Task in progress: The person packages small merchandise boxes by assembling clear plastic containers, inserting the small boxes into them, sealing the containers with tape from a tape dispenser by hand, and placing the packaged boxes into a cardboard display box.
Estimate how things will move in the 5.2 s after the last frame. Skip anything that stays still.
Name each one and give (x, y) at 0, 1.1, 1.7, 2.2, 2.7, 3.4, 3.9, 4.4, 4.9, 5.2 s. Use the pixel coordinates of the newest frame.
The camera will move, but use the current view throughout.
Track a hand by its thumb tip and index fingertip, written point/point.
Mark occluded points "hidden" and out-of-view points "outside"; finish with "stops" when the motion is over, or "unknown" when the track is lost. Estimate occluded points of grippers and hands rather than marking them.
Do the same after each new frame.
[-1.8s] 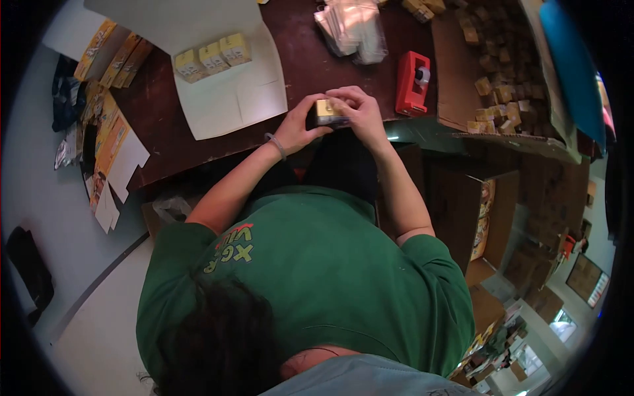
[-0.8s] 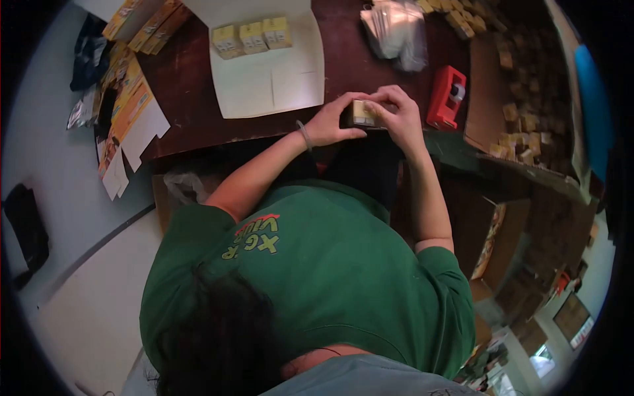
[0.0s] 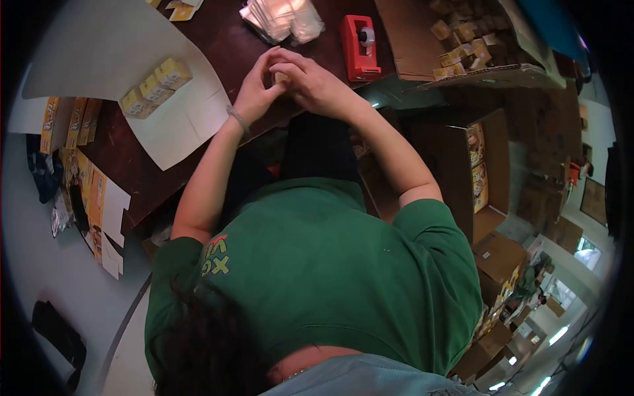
clear plastic container packed with yellow boxes: (280, 78) (337, 72) (306, 70) (309, 70) (346, 72) (322, 72) (221, 84) (191, 62) stops
clear plastic container: hidden hidden hidden hidden hidden hidden hidden hidden (306, 16) (239, 68)
left hand: (290, 81)/(280, 50) (342, 77)/(352, 59) (313, 70)/(319, 60) (320, 75)/(326, 51) (359, 77)/(366, 60) (330, 66)/(336, 56) (206, 134)/(197, 121) (212, 146)/(208, 141) (253, 105)/(250, 92) (252, 84)/(259, 50)
right hand: (293, 90)/(277, 69) (364, 79)/(360, 81) (315, 81)/(322, 68) (312, 86)/(321, 53) (376, 75)/(375, 75) (323, 92)/(339, 67) (218, 97)/(216, 59) (190, 66)/(181, 53) outside (260, 68)/(264, 60)

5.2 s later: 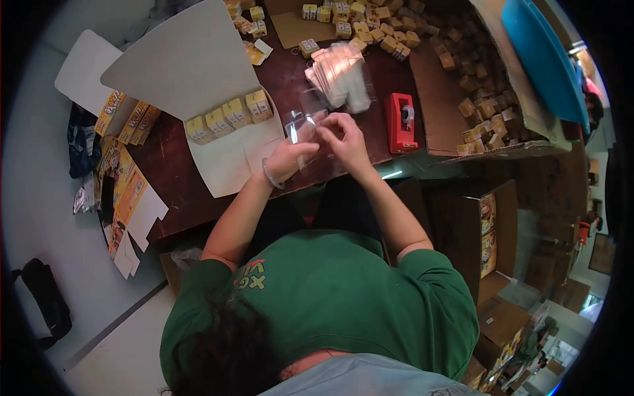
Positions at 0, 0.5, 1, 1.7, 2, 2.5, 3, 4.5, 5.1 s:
clear plastic container: (305, 127) (309, 170) (309, 178) (309, 210) (312, 184) (322, 159) (330, 131) (311, 134) (303, 144)
small yellow printed box: hidden hidden hidden hidden hidden hidden hidden (327, 111) (321, 132)
left hand: (317, 144)/(323, 115) (313, 173)/(328, 160) (313, 178)/(328, 163) (314, 211)/(319, 190) (328, 191)/(321, 166) (317, 152)/(318, 136) (316, 132)/(301, 108) (284, 114)/(302, 113) (271, 140)/(280, 129)
right hand: (322, 131)/(325, 124) (324, 162)/(324, 140) (334, 144)/(332, 137) (321, 182)/(313, 172) (325, 186)/(316, 175) (332, 171)/(336, 146) (335, 144)/(354, 101) (341, 131)/(332, 104) (325, 152)/(332, 118)

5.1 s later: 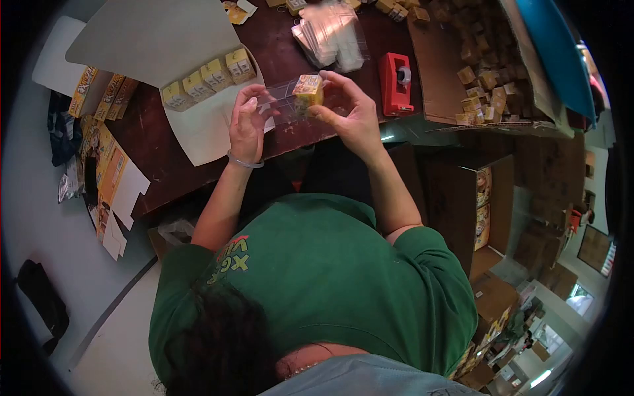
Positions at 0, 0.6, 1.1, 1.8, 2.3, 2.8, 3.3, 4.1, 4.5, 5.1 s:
clear plastic container: (287, 103) (286, 114) (283, 114) (281, 111) (304, 155) (319, 104) (321, 106) (313, 138) (311, 140) (320, 128)
small yellow printed box: (308, 90) (297, 112) (298, 112) (290, 109) (302, 167) (316, 104) (317, 105) (311, 138) (309, 140) (318, 129)
small yellow and white box with key ring: (295, 4) (295, 4) (295, 4) (295, 4) (295, 4) (295, 4) (285, 1) (325, 99) (336, 102) (327, 108)
left hand: (252, 100)/(262, 88) (246, 108)/(256, 91) (254, 108)/(262, 94) (255, 113)/(258, 95) (302, 150)/(326, 140) (321, 117)/(308, 93) (320, 119)/(310, 92) (312, 153)/(306, 126) (311, 153)/(305, 126) (320, 144)/(314, 116)
right hand: (313, 112)/(321, 75) (305, 132)/(311, 92) (305, 120)/(303, 95) (311, 120)/(301, 109) (321, 149)/(309, 149) outside (283, 8)/outside (317, 91)/(328, 69) (331, 113)/(342, 98) (326, 117)/(316, 94)

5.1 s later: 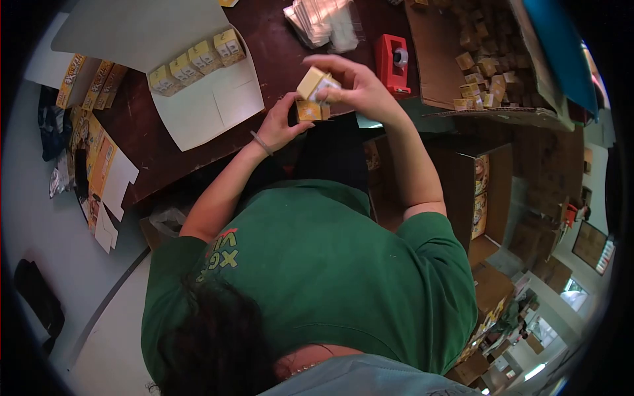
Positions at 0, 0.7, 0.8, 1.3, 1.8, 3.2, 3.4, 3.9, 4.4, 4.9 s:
clear plastic container: (312, 109) (312, 105) (310, 105) (308, 107) (311, 101) (377, 83) (363, 81) (348, 93) (356, 76) (381, 85)
small yellow printed box: (310, 111) hidden hidden hidden hidden hidden hidden (355, 99) (356, 76) (381, 85)
small yellow and white box with key ring: (318, 86) (310, 103) (310, 103) (309, 104) (311, 100) (378, 81) (364, 79) (342, 87) hidden hidden
left hand: (312, 126)/(305, 97) (312, 105)/(316, 87) (312, 107)/(316, 88) (307, 104)/(312, 90) (316, 117)/(303, 86) (381, 90)/(389, 75) (368, 87)/(377, 69) (338, 72)/(350, 68) (362, 76)/(370, 64) (385, 87)/(394, 80)
right hand: (317, 96)/(307, 72) (331, 91)/(325, 83) (320, 128)/(319, 110) (309, 103)/(308, 92) (308, 104)/(328, 86) (392, 100)/(390, 101) (382, 103)/(380, 103) (346, 101)/(366, 84) (400, 84)/(404, 84) (395, 100)/(392, 100)

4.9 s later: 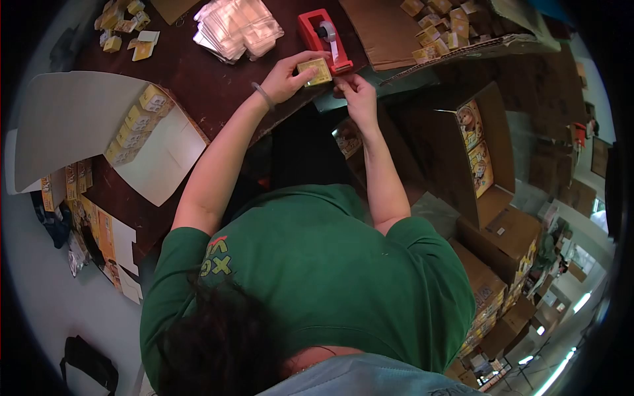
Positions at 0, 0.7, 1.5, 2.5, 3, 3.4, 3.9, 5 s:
clear plastic container: (314, 72) (285, 93) (132, 164) stops
small yellow printed box: (314, 72) (283, 87) (137, 167) stops
small yellow and white box with key ring: hidden (288, 103) (127, 164) stops
clear plastic container: hidden hidden hidden (209, 124) (230, 134) (243, 157) (251, 187) (237, 150)
left hand: (317, 73)/(326, 61) (265, 71)/(284, 70) (189, 179)/(184, 175) (213, 142)/(227, 101) (231, 124)/(238, 102) (243, 142)/(255, 120) (250, 165)/(259, 157) (252, 156)/(243, 117)
right hand: (339, 80)/(336, 81) (284, 121)/(281, 98) (140, 124)/(132, 114) (221, 107)/(217, 91) (242, 130)/(235, 122) (240, 105)/(234, 97) (250, 178)/(238, 163) (253, 148)/(239, 138)

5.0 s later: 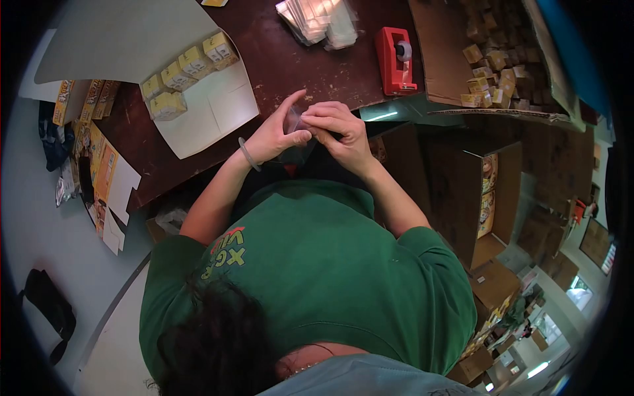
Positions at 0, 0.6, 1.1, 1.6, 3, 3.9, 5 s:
clear plastic container: (296, 127) (319, 74) (316, 83) (319, 97) (292, 156) (291, 79) (310, 102)
small yellow printed box: outside outside outside (316, 45) (317, 112) (318, 76) (309, 121)
left hand: (311, 137)/(305, 98) (286, 59)/(304, 62) (287, 50)/(305, 64) (299, 49)/(325, 56) (292, 88)/(322, 108) (248, 61)/(263, 44) (305, 117)/(319, 93)
right hand: (313, 130)/(306, 115) (348, 19)/(349, 3) outside (314, 48)/(306, 26) (336, 123)/(301, 79) (320, 93)/(338, 53) (330, 103)/(316, 89)

